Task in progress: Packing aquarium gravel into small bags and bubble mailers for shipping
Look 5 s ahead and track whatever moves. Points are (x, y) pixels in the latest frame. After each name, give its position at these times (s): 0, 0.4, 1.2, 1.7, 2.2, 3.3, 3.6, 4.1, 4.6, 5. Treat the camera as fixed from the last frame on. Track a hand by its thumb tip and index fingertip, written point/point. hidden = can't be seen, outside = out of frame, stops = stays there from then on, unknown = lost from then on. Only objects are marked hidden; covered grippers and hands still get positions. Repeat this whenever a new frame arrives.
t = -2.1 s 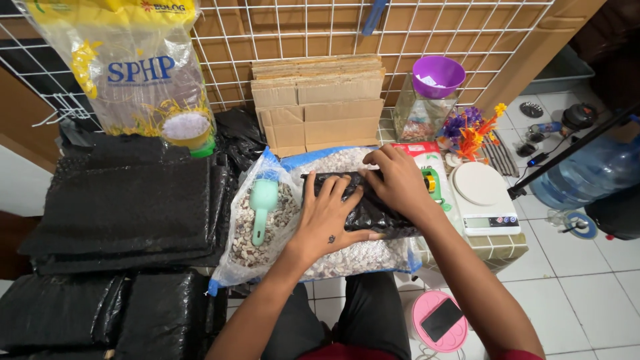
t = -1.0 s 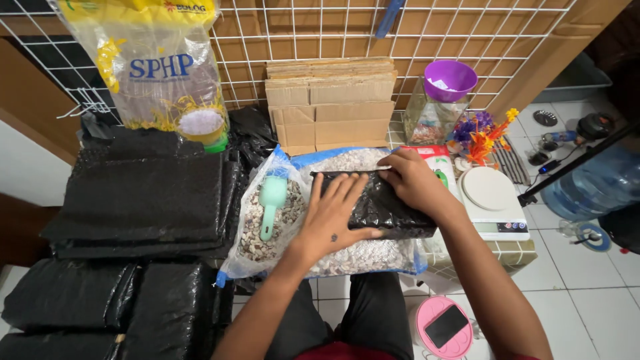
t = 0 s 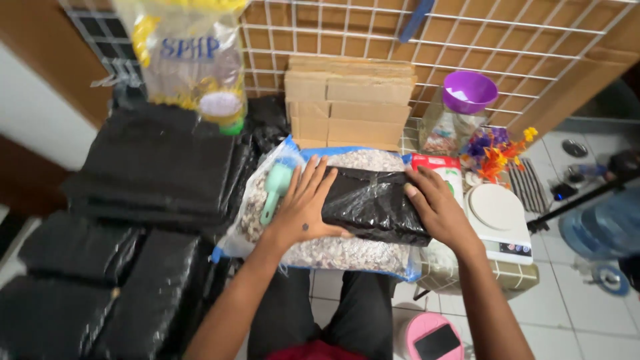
black plastic-wrapped parcel: (372, 205) (367, 206) (172, 338) outside outside outside outside outside stops
left hand: (349, 239)/(335, 169) (345, 232)/(324, 173) outside/(96, 323) outside outside outside outside outside (195, 339)/(166, 303) (187, 329)/(172, 297)
right hand: (409, 190)/(406, 169) (410, 177)/(409, 168) (233, 268)/(229, 249) outside outside outside outside outside (299, 294)/(272, 293) (288, 308)/(264, 311)

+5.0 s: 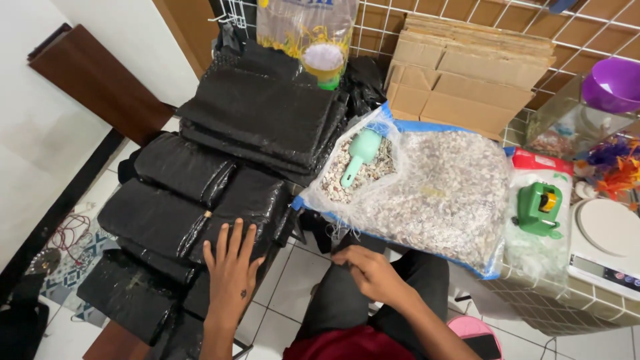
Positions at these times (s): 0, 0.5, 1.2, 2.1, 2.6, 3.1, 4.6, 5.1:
small clear plastic bag: hidden hidden hidden hidden hidden hidden (565, 255) (595, 286)
left hand: (261, 257)/(254, 226) (260, 266)/(256, 229) (295, 243)/(280, 214) (490, 176)/(499, 157) (533, 263)/(523, 240) (539, 244)/(523, 241) (531, 258)/(548, 242) (531, 257)/(544, 239)
right hand: (356, 265)/(334, 261) (380, 266)/(359, 262) (435, 238)/(412, 230) (527, 207)/(555, 190) (528, 204)/(552, 189) (554, 266)/(554, 257) (568, 271)/(571, 273) (633, 306)/(628, 310)

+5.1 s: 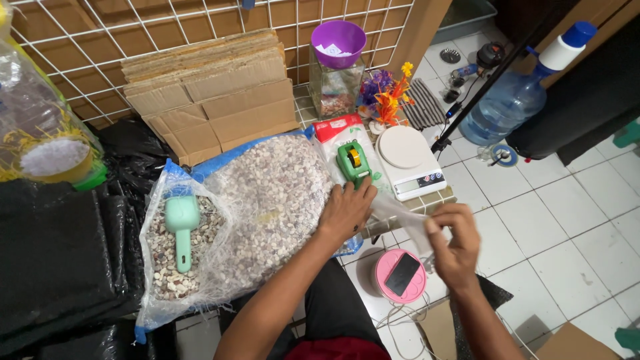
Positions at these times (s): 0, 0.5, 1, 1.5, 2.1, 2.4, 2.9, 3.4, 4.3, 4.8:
small clear plastic bag: (405, 220) (425, 194) (318, 189) (279, 181) (276, 187) (275, 183) (271, 186) (271, 185) (272, 182) (285, 179)
left hand: (370, 208)/(368, 191) (377, 205)/(373, 180) (240, 182)/(250, 182) (240, 195)/(229, 186) (290, 241)/(292, 233) (273, 242)/(275, 236) (267, 242)/(269, 238) (269, 243)/(268, 239) (265, 236)/(263, 236) (262, 234)/(265, 227)
right hand: (429, 220)/(430, 223) (494, 181)/(492, 185) (388, 168)/(386, 156) (339, 182)/(341, 174) (323, 209)/(334, 190) (312, 219)/(309, 211) (308, 222)/(309, 218) (305, 223)/(303, 218) (312, 225)/(306, 212) (308, 219)/(310, 216)

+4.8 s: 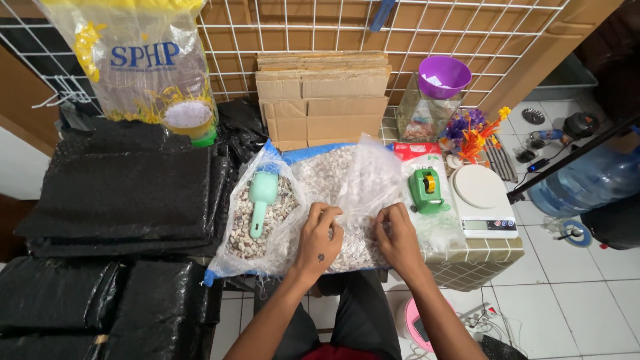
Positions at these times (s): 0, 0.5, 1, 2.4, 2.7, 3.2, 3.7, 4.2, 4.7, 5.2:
small clear plastic bag: (368, 182) (363, 186) (350, 184) (355, 181) (360, 186) (355, 185) (357, 183) (357, 183) (356, 182) (354, 172)
left hand: (335, 224)/(340, 219) (329, 218)/(330, 220) (332, 225)/(335, 225) (340, 211)/(340, 210) (335, 214)/(335, 210) (336, 218)/(322, 211) (329, 213)/(322, 219) (328, 212)/(330, 204) (329, 213)/(329, 204) (338, 214)/(341, 216)
right hand: (376, 224)/(380, 222) (372, 232)/(372, 224) (375, 220)/(382, 218) (371, 216)/(372, 213) (377, 215)/(376, 221) (367, 220)/(376, 210) (377, 220)/(382, 217) (377, 219)/(379, 209) (366, 216)/(370, 196) (336, 202)/(342, 201)

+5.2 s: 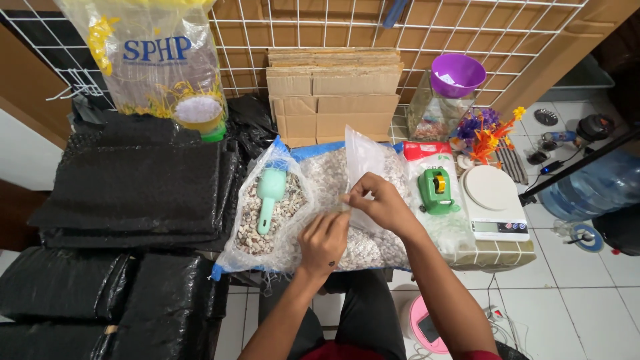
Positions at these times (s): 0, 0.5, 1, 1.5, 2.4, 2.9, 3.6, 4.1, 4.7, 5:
small clear plastic bag: (363, 170) (354, 174) (356, 173) (356, 174) (342, 180) (362, 182) stops
left hand: (346, 212)/(349, 214) (347, 214)/(351, 219) (353, 216)/(355, 218) (354, 218)/(356, 222) (333, 211)/(334, 213) (336, 211)/(336, 215) (337, 215)/(336, 205) (337, 206)/(339, 201) (346, 208)/(342, 197) (345, 207)/(345, 202)
right hand: (344, 199)/(350, 198) (345, 204)/(354, 204) (351, 210)/(356, 205) (353, 205)/(351, 183) (382, 206)/(381, 197) (385, 199)/(394, 198) (380, 210)/(389, 202) (383, 216)/(389, 209) (383, 211)/(390, 195) (390, 200)/(396, 199)

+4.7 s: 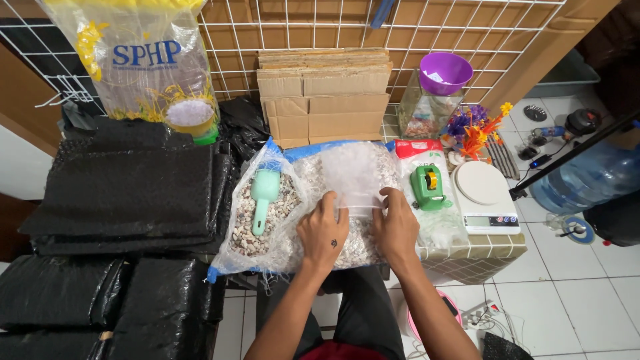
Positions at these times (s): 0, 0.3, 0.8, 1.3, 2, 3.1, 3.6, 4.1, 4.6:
right hand: (377, 209)/(383, 193) (384, 197)/(390, 196) (379, 205)/(380, 188) (379, 204)/(380, 194) (377, 200)/(386, 192) (376, 197)/(386, 193) (380, 204)/(380, 195) (376, 205)/(377, 189) (375, 200)/(374, 194)

